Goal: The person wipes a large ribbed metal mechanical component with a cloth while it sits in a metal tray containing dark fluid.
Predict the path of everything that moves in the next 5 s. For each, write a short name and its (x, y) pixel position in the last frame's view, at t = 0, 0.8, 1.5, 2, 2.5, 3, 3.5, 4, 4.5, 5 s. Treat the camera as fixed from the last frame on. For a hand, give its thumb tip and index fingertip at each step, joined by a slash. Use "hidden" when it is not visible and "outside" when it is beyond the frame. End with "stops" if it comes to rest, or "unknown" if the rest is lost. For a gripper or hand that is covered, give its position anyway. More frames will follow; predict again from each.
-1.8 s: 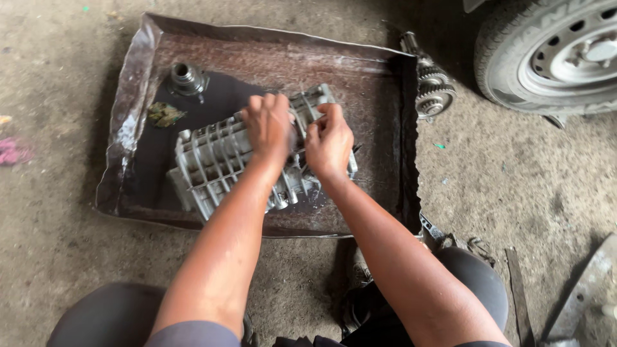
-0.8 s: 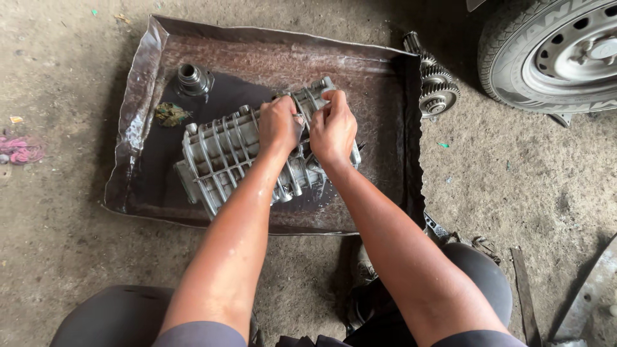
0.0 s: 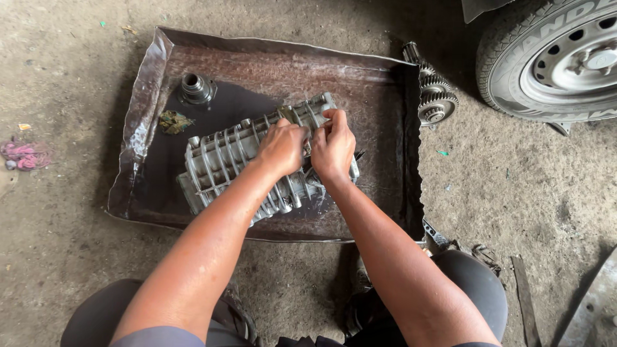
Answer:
long olive-green rag: (289, 115) (298, 124) (299, 127) (286, 114) (295, 125) (297, 130) (284, 111) (288, 112) (289, 112) (291, 125)
left hand: (292, 147)/(307, 139) (289, 134)/(297, 129) (291, 123)/(296, 122) (289, 139)/(297, 136) (289, 125)/(291, 122) (299, 129)/(295, 126) (289, 141)/(292, 134) (288, 117)/(287, 108) (289, 138)/(292, 135) (292, 129)/(289, 125)

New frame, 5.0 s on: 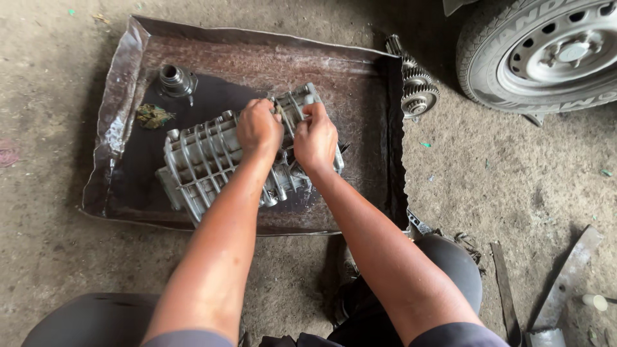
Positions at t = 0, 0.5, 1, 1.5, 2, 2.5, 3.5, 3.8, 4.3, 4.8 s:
long olive-green rag: (277, 116) (269, 107) (273, 99) (271, 102) (269, 105) (267, 108) (267, 107) (267, 107) (268, 109) (272, 102)
left hand: (277, 120)/(274, 115) (274, 133)/(279, 129) (277, 136)/(280, 133) (274, 106)/(273, 112) (276, 119)/(279, 124) (280, 139)/(284, 141) (272, 111)/(275, 114) (275, 142)/(283, 140) (278, 141)/(282, 138) (274, 118)/(273, 123)

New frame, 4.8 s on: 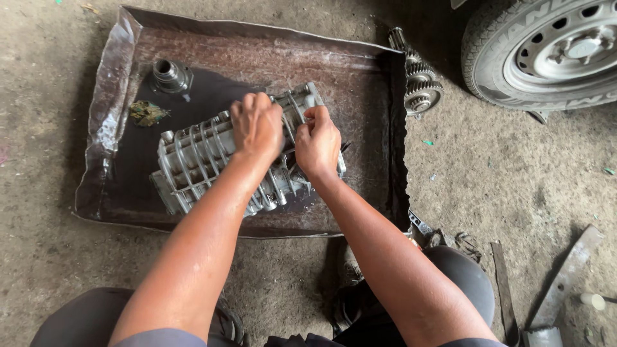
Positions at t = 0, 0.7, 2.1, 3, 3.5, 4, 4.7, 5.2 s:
long olive-green rag: (273, 100) (279, 120) (275, 102) (275, 119) stops
left hand: (274, 117)/(274, 122) (273, 114)/(274, 117) (275, 123)/(275, 121) (275, 167)/(291, 147) (296, 171)/(295, 146) (274, 167)/(283, 152) (274, 170)/(283, 152) (301, 175)/(292, 145)
right hand: (308, 126)/(310, 114) (310, 127)/(310, 117) (309, 111)/(312, 119) (311, 122)/(315, 117) (309, 124)/(314, 120) (310, 126)/(313, 120) stops

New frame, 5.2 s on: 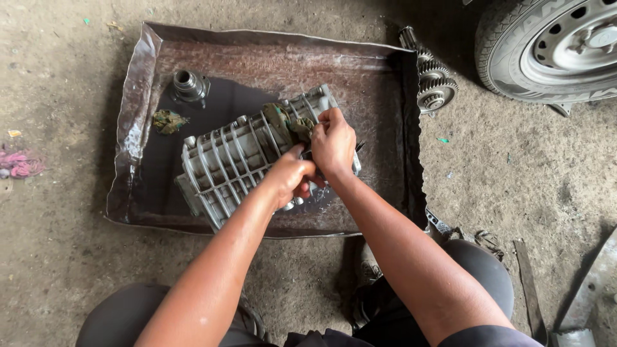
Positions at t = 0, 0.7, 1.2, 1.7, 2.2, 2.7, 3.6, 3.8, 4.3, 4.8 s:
ribbed metal gearbox housing: (261, 157) (260, 157) (260, 159) (255, 157) (261, 155) (263, 158) (265, 151) (261, 152) (260, 153) (252, 167)
long olive-green rag: (286, 122) (286, 122) (288, 123) (305, 113) (314, 30) (341, 103) (361, 158) stops
left hand: (311, 173)/(301, 144) (312, 187)/(301, 146) (288, 153)/(294, 145) (303, 119)/(303, 109) (307, 168)/(301, 151) (302, 164)/(294, 148) (301, 167)/(293, 145) (300, 168)/(292, 146) (299, 165)/(292, 143) (293, 159)/(279, 132)
right hand: (323, 125)/(323, 119) (323, 124)/(323, 119) (323, 127)/(323, 122) (310, 128)/(312, 107) outside unknown

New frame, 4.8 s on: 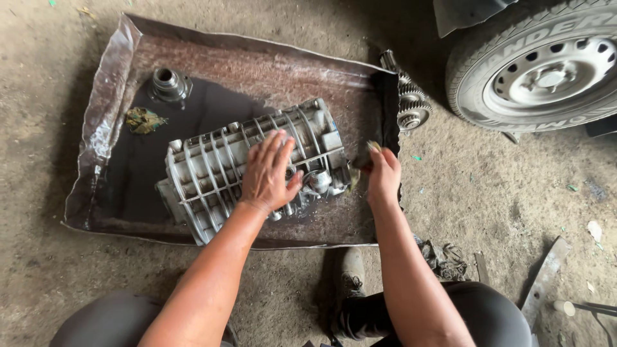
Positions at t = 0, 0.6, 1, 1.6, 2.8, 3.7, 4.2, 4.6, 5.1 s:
long olive-green rag: (361, 166) (327, 140) (306, 146) (301, 151) (300, 140) (304, 120) (307, 135) (309, 125) (309, 128)
left hand: (296, 165)/(284, 136) (242, 144)/(223, 130) (241, 148)/(226, 133) stops
right hand: (372, 150)/(367, 149) (303, 166)/(303, 160) (311, 166)/(310, 162) (314, 153)/(316, 156) (300, 158)/(302, 155) (296, 127)/(304, 132) (311, 150)/(318, 148) (305, 138)/(319, 137) (309, 140)/(321, 138)

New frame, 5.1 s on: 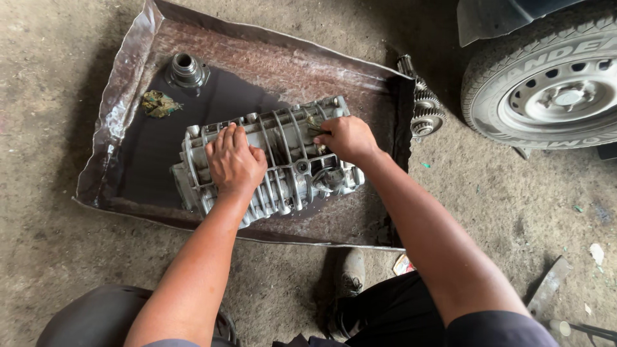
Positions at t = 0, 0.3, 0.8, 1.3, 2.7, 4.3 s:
long olive-green rag: (316, 129) (318, 137) (316, 132) (314, 135) (323, 125) (325, 119)
right hand: (316, 140)/(327, 140) (334, 146)/(331, 152) (322, 146)/(323, 152) (330, 151)/(325, 151) (333, 136)/(320, 132) (349, 117)/(348, 112)

